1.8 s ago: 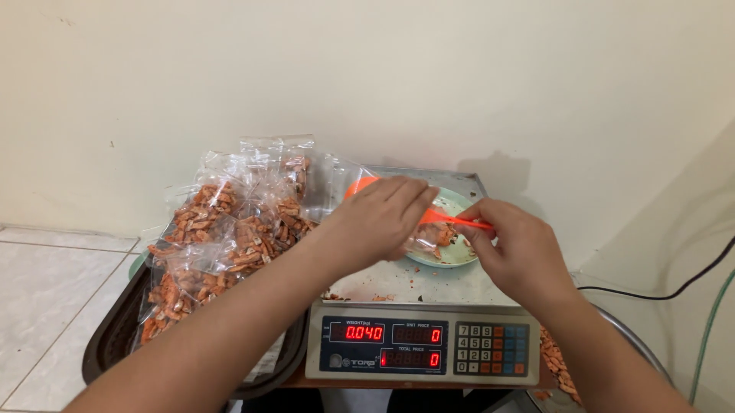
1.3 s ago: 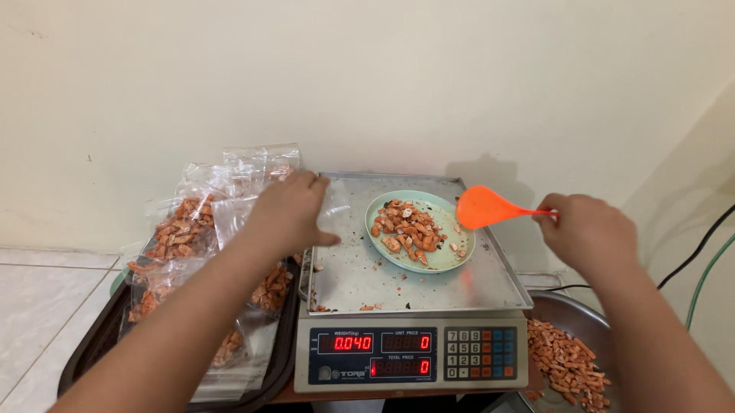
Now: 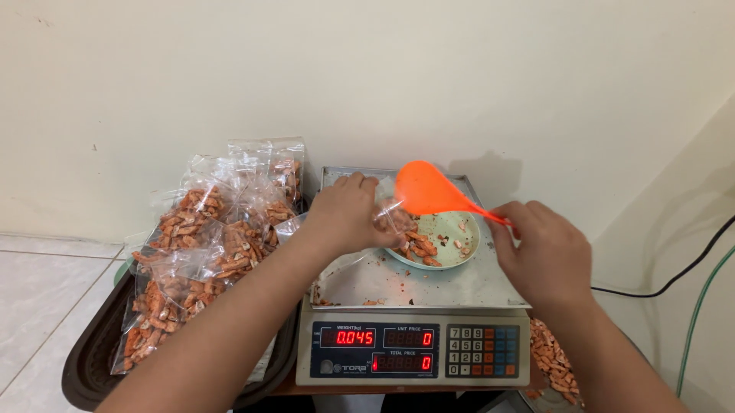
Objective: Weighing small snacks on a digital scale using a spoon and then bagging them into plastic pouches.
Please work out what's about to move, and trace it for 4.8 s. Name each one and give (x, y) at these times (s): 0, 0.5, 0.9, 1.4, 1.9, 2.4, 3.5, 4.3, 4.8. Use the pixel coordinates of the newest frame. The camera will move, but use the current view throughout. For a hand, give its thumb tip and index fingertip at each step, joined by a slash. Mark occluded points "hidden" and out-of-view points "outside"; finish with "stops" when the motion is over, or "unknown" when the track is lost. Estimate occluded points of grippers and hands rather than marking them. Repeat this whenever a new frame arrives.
orange plastic spoon: (439, 195) (480, 210) (452, 237) (448, 218) (446, 233) (476, 205) (434, 205) (449, 208) (449, 221)
clear plastic pouch: (341, 223) (323, 229) (333, 241) (345, 239) (338, 229) (323, 234) (345, 238) (320, 235) (330, 236)
left hand: (398, 243)/(369, 186) (382, 257)/(354, 200) (395, 274)/(365, 218) (403, 263)/(371, 213) (391, 247)/(360, 194) (383, 258)/(351, 209) (402, 246)/(372, 199) (381, 254)/(348, 208) (391, 259)/(357, 211)
right hand: (495, 226)/(496, 218) (532, 226)/(538, 226) (500, 253)/(499, 250) (500, 245)/(501, 238) (499, 249)/(504, 251) (517, 225)/(521, 221) (489, 231)/(489, 223) (491, 227)/(495, 220) (493, 240)/(493, 239)

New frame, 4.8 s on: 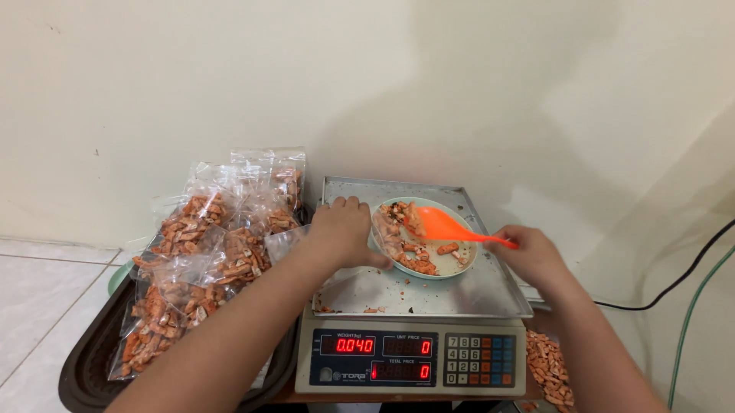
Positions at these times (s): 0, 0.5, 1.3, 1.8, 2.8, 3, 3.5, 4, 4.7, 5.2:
orange plastic spoon: (448, 228) (439, 209) (470, 230) (436, 247) (442, 250) (471, 227) (459, 257) (439, 258) (444, 229) (453, 202)
clear plastic pouch: (331, 241) (342, 237) (322, 249) (346, 255) (328, 240) (326, 246) (339, 268) (345, 271) (349, 259) (349, 254)
left hand: (391, 264)/(358, 216) (399, 249)/(369, 197) (384, 273)/(353, 225) (401, 278)/(370, 230) (385, 242)/(351, 193) (381, 256)/(351, 208) (393, 296)/(366, 247) (404, 293)/(373, 239) (406, 267)/(375, 222) (400, 249)/(370, 207)
right hand: (491, 247)/(490, 247) (494, 241)/(498, 232) (516, 250)/(516, 245) (476, 262)/(476, 263) (496, 272)/(497, 266) (521, 257)/(526, 249) (514, 274)/(516, 273) (485, 277)/(482, 279) (496, 260)/(496, 255) (507, 248)/(506, 238)

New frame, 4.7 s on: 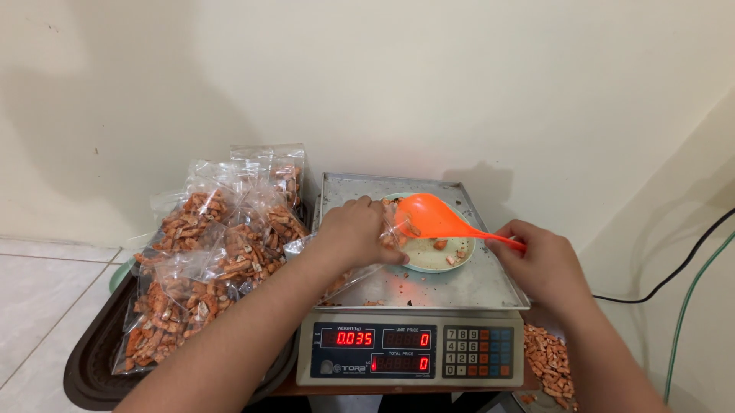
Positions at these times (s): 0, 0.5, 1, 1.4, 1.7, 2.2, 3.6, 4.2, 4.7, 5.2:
orange plastic spoon: (441, 221) (449, 194) (434, 221) (452, 224) (429, 235) (441, 227) (428, 205) (436, 232) (443, 232) (432, 204)
clear plastic pouch: (347, 252) (347, 247) (323, 229) (313, 246) (321, 252) (321, 248) (323, 245) (327, 253) (340, 254) (347, 250)
left hand: (404, 260)/(373, 216) (398, 242)/(367, 200) (371, 220)/(337, 175) (370, 257)/(338, 217) (382, 267)/(348, 229) (378, 261)/(347, 223) (376, 249)/(343, 203) (387, 268)/(355, 225) (395, 269)/(364, 224) (400, 254)/(367, 205)
right hand: (493, 252)/(493, 247) (503, 240)/(502, 229) (481, 248)/(483, 240) (495, 250)/(497, 244) (474, 255)/(470, 252) (487, 254)/(482, 252) (468, 228)/(465, 215) (483, 248)/(476, 245) (491, 250)/(484, 253) (474, 246)/(475, 231)

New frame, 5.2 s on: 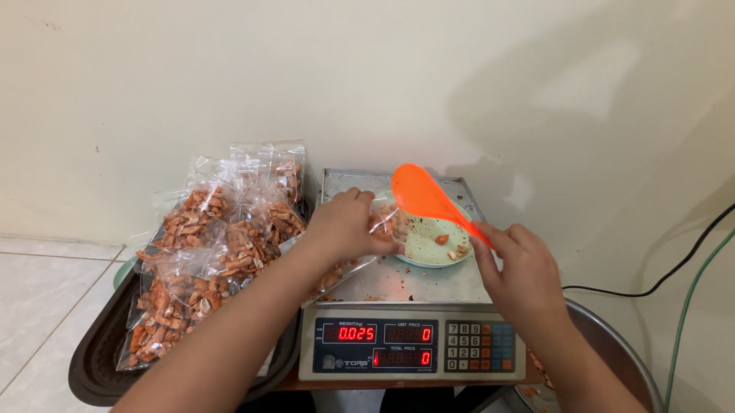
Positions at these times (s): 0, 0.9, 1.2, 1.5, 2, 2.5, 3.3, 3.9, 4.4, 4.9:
orange plastic spoon: (432, 201) (452, 211) (425, 216) (424, 231) (436, 215) (448, 206) (473, 210) (428, 236) (423, 238) (412, 209)
clear plastic pouch: (347, 248) (320, 248) (325, 248) (327, 249) (337, 247) (334, 236) (318, 212) (320, 253) (323, 255) (336, 246)
left hand: (400, 251)/(367, 202) (375, 259)/(346, 211) (380, 259)/(351, 215) (384, 259)/(353, 217) (390, 256)/(362, 216) (389, 237)/(360, 188) (358, 187)/(327, 148) (386, 269)/(353, 236) (389, 264)/(352, 235) (390, 249)/(358, 204)
right hand: (475, 242)/(476, 227) (487, 234)/(487, 231) (467, 234)/(463, 232) (473, 239)/(468, 243) (480, 238)/(476, 238) (497, 238)/(494, 231) (514, 241)/(517, 234) (474, 253)/(471, 251) (478, 253)/(469, 256) (455, 252)/(452, 235)

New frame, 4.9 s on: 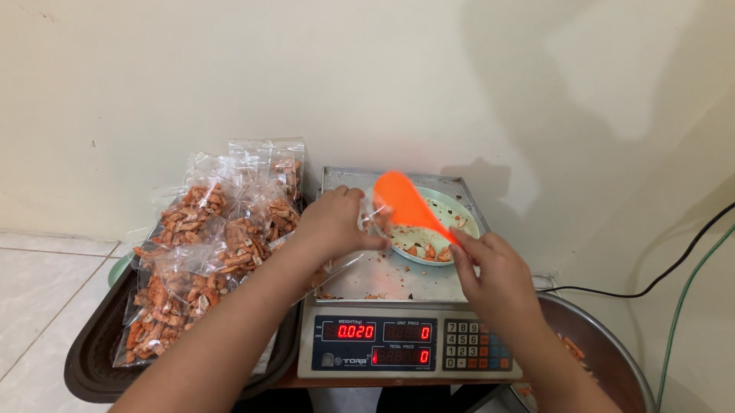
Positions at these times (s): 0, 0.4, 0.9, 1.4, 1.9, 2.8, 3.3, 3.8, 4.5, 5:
orange plastic spoon: (411, 209) (458, 197) (435, 239) (428, 236) (418, 208) (422, 198) (453, 220) (446, 241) (429, 241) (416, 211)
clear plastic pouch: (335, 244) (321, 240) (318, 252) (324, 254) (339, 248) (315, 240) (322, 251) (334, 264) (337, 261) (345, 254)
left hand: (390, 248)/(357, 202) (375, 235)/(348, 193) (382, 268)/(353, 230) (388, 267)/(357, 233) (397, 248)/(366, 201) (372, 248)/(342, 209) (382, 264)/(355, 219) (395, 282)/(368, 240) (396, 273)/(364, 240) (396, 253)/(361, 209)
right hand: (454, 252)/(451, 235) (505, 232)/(505, 221) (491, 258)/(486, 254) (488, 252)/(479, 252) (467, 248)/(465, 234) (464, 219)/(459, 212) (502, 240)/(498, 232) (500, 270)/(492, 261) (487, 260)/(478, 259) (466, 254)/(461, 235)

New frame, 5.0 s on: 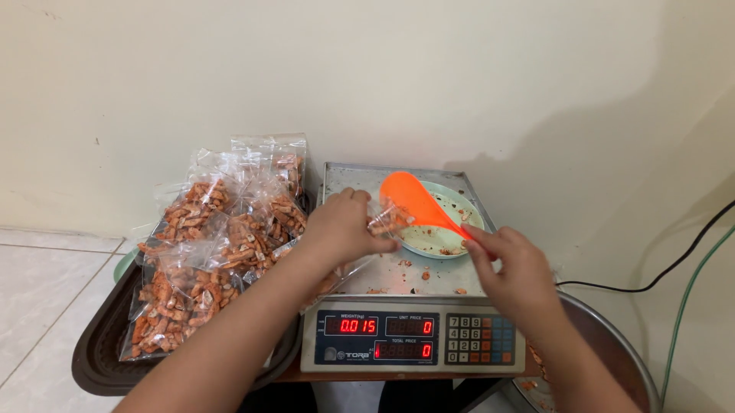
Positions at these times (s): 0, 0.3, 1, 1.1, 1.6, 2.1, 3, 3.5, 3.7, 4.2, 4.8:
orange plastic spoon: (418, 206) (413, 192) (420, 209) (426, 207) (436, 211) (424, 229) (419, 203) (450, 216) (431, 231) (426, 234) (432, 195)
clear plastic pouch: (348, 249) (344, 241) (332, 231) (324, 225) (317, 227) (325, 249) (342, 243) (332, 240) (324, 248) (331, 250) (326, 240)
left hand: (398, 248)/(364, 204) (396, 234)/(361, 190) (370, 214)/(346, 178) (361, 201)/(334, 162) (362, 225)/(337, 182) (389, 263)/(359, 225) (400, 239)/(366, 194) (384, 233)/(353, 195) (383, 257)/(354, 210) (391, 259)/(359, 221) (382, 238)/(349, 200)
right hand: (469, 249)/(464, 229) (457, 246)/(455, 219) (462, 237)/(456, 225) (468, 236)/(466, 224) (481, 234)/(478, 226) (473, 251)/(467, 246) (463, 250)/(459, 228) (497, 247)/(491, 236) (485, 259)/(477, 249) (482, 252)/(467, 255) (467, 225)/(467, 219)

